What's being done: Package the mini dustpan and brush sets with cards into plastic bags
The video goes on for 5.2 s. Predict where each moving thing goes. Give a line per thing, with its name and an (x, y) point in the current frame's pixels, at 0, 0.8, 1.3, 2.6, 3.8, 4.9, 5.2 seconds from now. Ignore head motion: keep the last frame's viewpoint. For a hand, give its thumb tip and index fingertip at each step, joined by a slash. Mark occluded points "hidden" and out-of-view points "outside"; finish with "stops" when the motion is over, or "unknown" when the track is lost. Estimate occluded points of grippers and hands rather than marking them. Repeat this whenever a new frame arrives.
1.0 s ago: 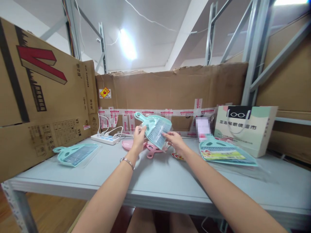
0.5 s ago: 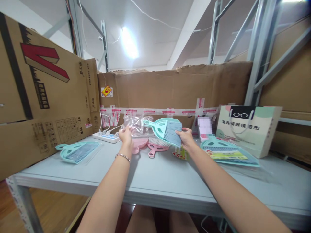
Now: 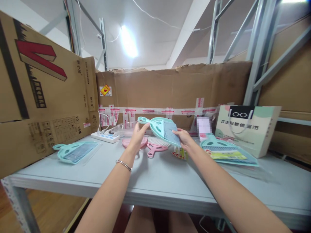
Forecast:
teal mini dustpan: (163, 129) (143, 122) (137, 139) stops
teal mini brush: (162, 129) (164, 133) (165, 143) (156, 138) hidden (156, 142) (156, 142)
teal mini dustpan: (226, 151) (226, 151) (226, 151) (220, 149) (155, 131) (158, 127) (166, 132)
teal mini brush: (219, 146) (219, 146) (219, 146) (215, 145) (153, 131) (155, 126) (163, 132)
yellow-green product card: (225, 155) (225, 155) (225, 155) (219, 154) (172, 152) (181, 159) (181, 159)
clear plastic bag: (235, 158) (235, 158) (235, 158) (225, 155) (159, 136) (161, 130) (144, 132)
right hand: (170, 132)/(176, 129) (165, 134)/(162, 129) (171, 152)/(171, 150) (224, 143)/(232, 145) (168, 127)/(175, 123) (167, 131)/(171, 131) (174, 129)/(178, 129)

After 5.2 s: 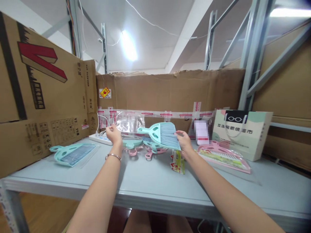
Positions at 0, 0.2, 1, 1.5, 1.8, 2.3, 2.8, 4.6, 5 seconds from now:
teal mini dustpan: (164, 135) (166, 132) (146, 123) (134, 137) (135, 140) (135, 124) (136, 160) (123, 140) (123, 140)
teal mini brush: (161, 135) (164, 131) (174, 123) (164, 147) stops
pink mini dustpan: (224, 157) (224, 157) (224, 157) (224, 157) (224, 157) (224, 157) (224, 157) (182, 140) (154, 145)
pink mini brush with white bristles: (221, 153) (221, 153) (221, 153) (221, 153) (221, 153) (221, 153) (221, 153) (180, 137) (152, 141)
yellow-green product card: (222, 159) (222, 159) (222, 159) (222, 159) (222, 159) (222, 159) (222, 159) (183, 143) (157, 151)
clear plastic bag: (144, 134) (133, 135) (133, 135) hidden hidden hidden hidden hidden hidden
clear plastic bag: (227, 161) (227, 161) (227, 161) (227, 161) (227, 161) (227, 161) (227, 161) (187, 147) (158, 151)
right hand: (173, 132)/(177, 132) (176, 132)/(180, 132) (168, 131)/(165, 128) (157, 144)/(152, 142) (166, 139)/(162, 138) (171, 129)/(168, 127) (146, 151)/(143, 148) (197, 130)/(198, 134) (165, 130)/(168, 134)

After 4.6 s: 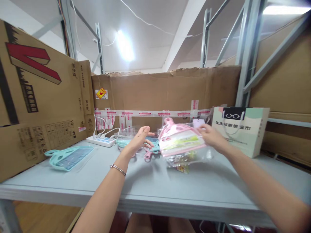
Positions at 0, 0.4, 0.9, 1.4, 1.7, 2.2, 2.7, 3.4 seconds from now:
pink mini dustpan: (181, 139) (153, 146) (151, 140) (146, 133) (149, 134) (150, 134) (154, 136) (159, 134)
pink mini brush with white bristles: (178, 137) (150, 142) (148, 138) (143, 132) (146, 132) (147, 132) (151, 134) (157, 132)
yellow-green product card: (182, 142) (156, 151) (160, 146) (179, 154) (180, 161) stops
clear plastic bag: (186, 146) (157, 152) (154, 142) (152, 133) (153, 133) (154, 132) (157, 133) (164, 134)
left hand: (149, 127)/(150, 128) (147, 134)/(134, 125) (142, 133)/(128, 125) (134, 127)/(121, 123) (138, 126)/(125, 123) (134, 125)/(126, 124) (141, 131)/(139, 133) (146, 132)/(145, 129)
right hand: (196, 129)/(197, 132) (163, 130)/(167, 133) (169, 126)/(173, 128) (169, 134)/(175, 133) (157, 135)/(159, 137) (161, 133)/(163, 138) (167, 130)/(165, 134) (168, 130)/(169, 132)

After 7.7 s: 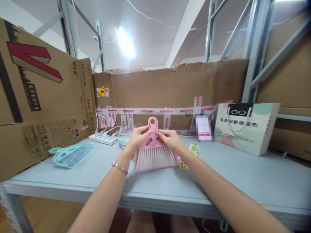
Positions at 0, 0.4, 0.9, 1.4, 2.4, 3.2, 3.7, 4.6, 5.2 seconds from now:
pink mini dustpan: (155, 151) (156, 148) (148, 132) (149, 134) (156, 146) (155, 135) (162, 134) (161, 132) (183, 124)
pink mini brush with white bristles: (155, 147) (156, 144) (145, 129) (147, 131) (156, 140) (152, 131) (160, 131) (158, 129) (181, 121)
yellow-green product card: (184, 161) (184, 161) (184, 161) (188, 149) (158, 146) (161, 135) (170, 133) (166, 131) (193, 122)
left hand: (155, 131)/(157, 129) (155, 136)/(155, 134) (137, 123)/(136, 125) (140, 124)/(138, 125) (155, 133)/(155, 134) (144, 126)/(144, 128) (157, 132)/(152, 127) (157, 132)/(149, 126) (139, 131)/(140, 125)
right hand: (155, 132)/(152, 133) (179, 123)/(177, 124) (185, 136)/(194, 138) (182, 144)/(185, 146) (156, 142)/(162, 144) (162, 132)/(165, 138) (168, 131)/(170, 138) (164, 129)/(163, 131) (189, 125)/(189, 123)

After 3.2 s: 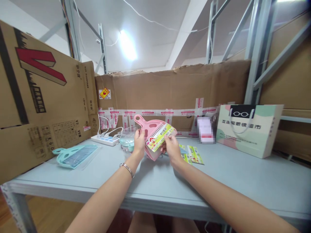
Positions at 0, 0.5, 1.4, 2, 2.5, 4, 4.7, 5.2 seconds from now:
pink mini dustpan: (155, 136) (163, 135) (161, 133) (184, 126) (172, 137) (165, 136) (165, 135) (165, 131)
pink mini brush with white bristles: (153, 133) (160, 132) (159, 130) (182, 122) (169, 135) (161, 133) (162, 131) (162, 128)
yellow-green product card: (160, 137) (169, 136) (165, 133) (192, 124) (177, 131) (170, 131) stops
clear plastic bag: (128, 138) (128, 138) (128, 138) (133, 138) (136, 135) (138, 122) (155, 123) (157, 124)
left hand: (145, 128)/(145, 129) (158, 133)/(153, 128) (157, 134)/(150, 127) (140, 132)/(141, 126) (146, 138)/(145, 144) (146, 131)/(150, 129) (158, 137)/(164, 135) (160, 132)/(154, 127)
right hand: (163, 133)/(166, 139) (169, 133)/(171, 139) (165, 130)/(164, 132) (190, 126)/(190, 125) (178, 131)/(178, 130) (169, 132)/(169, 132) (170, 131)/(171, 131) (172, 129)/(173, 132)

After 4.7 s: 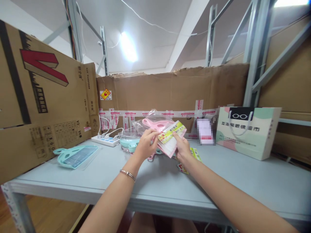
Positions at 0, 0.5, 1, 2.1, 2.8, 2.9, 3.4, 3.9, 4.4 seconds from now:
pink mini dustpan: (166, 136) (165, 132) (167, 137) (165, 133) (164, 129) (162, 132) (161, 132) (162, 127) (162, 125)
pink mini brush with white bristles: (163, 132) (163, 129) (165, 133) (164, 131) (163, 127) (161, 130) (160, 130) (161, 125) (161, 122)
yellow-green product card: (172, 132) (172, 133) (167, 141) (166, 135) (167, 133) (164, 134) (162, 135) (161, 130) (161, 131)
clear plastic bag: (156, 125) (158, 126) (164, 130) (165, 131) (164, 129) (162, 131) (162, 131) (162, 127) (162, 125)
left hand: (159, 138)/(164, 137) (161, 133)/(155, 128) (164, 144)/(160, 132) (157, 140)/(157, 137) (158, 143)/(152, 125) (164, 146)/(157, 128) (150, 132)/(145, 126) (153, 135)/(154, 131) (152, 136)/(143, 123)

